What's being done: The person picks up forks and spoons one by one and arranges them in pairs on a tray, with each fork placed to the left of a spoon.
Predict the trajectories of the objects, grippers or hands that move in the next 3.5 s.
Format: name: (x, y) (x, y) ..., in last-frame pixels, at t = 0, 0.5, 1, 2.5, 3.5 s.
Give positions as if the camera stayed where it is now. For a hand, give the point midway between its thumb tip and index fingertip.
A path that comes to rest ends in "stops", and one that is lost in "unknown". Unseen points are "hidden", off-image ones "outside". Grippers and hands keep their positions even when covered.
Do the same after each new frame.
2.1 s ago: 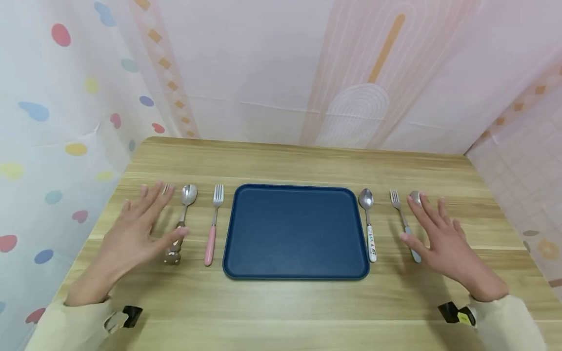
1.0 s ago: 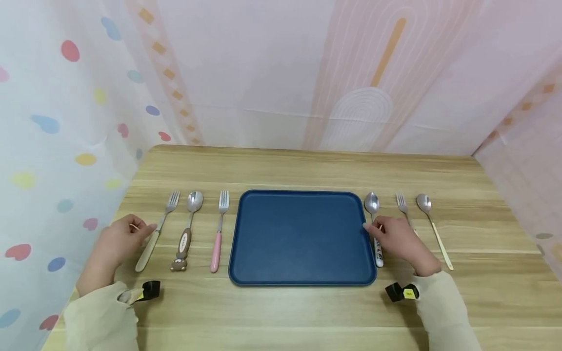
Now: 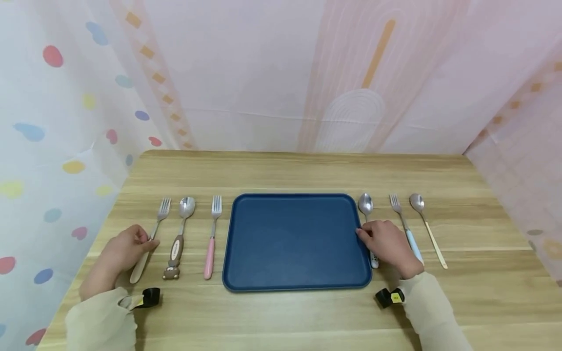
fork with cream handle: (153, 238) (153, 238) (153, 239) (227, 227) (244, 237)
left hand: (142, 240) (144, 241) (144, 242) (213, 231) (229, 240)

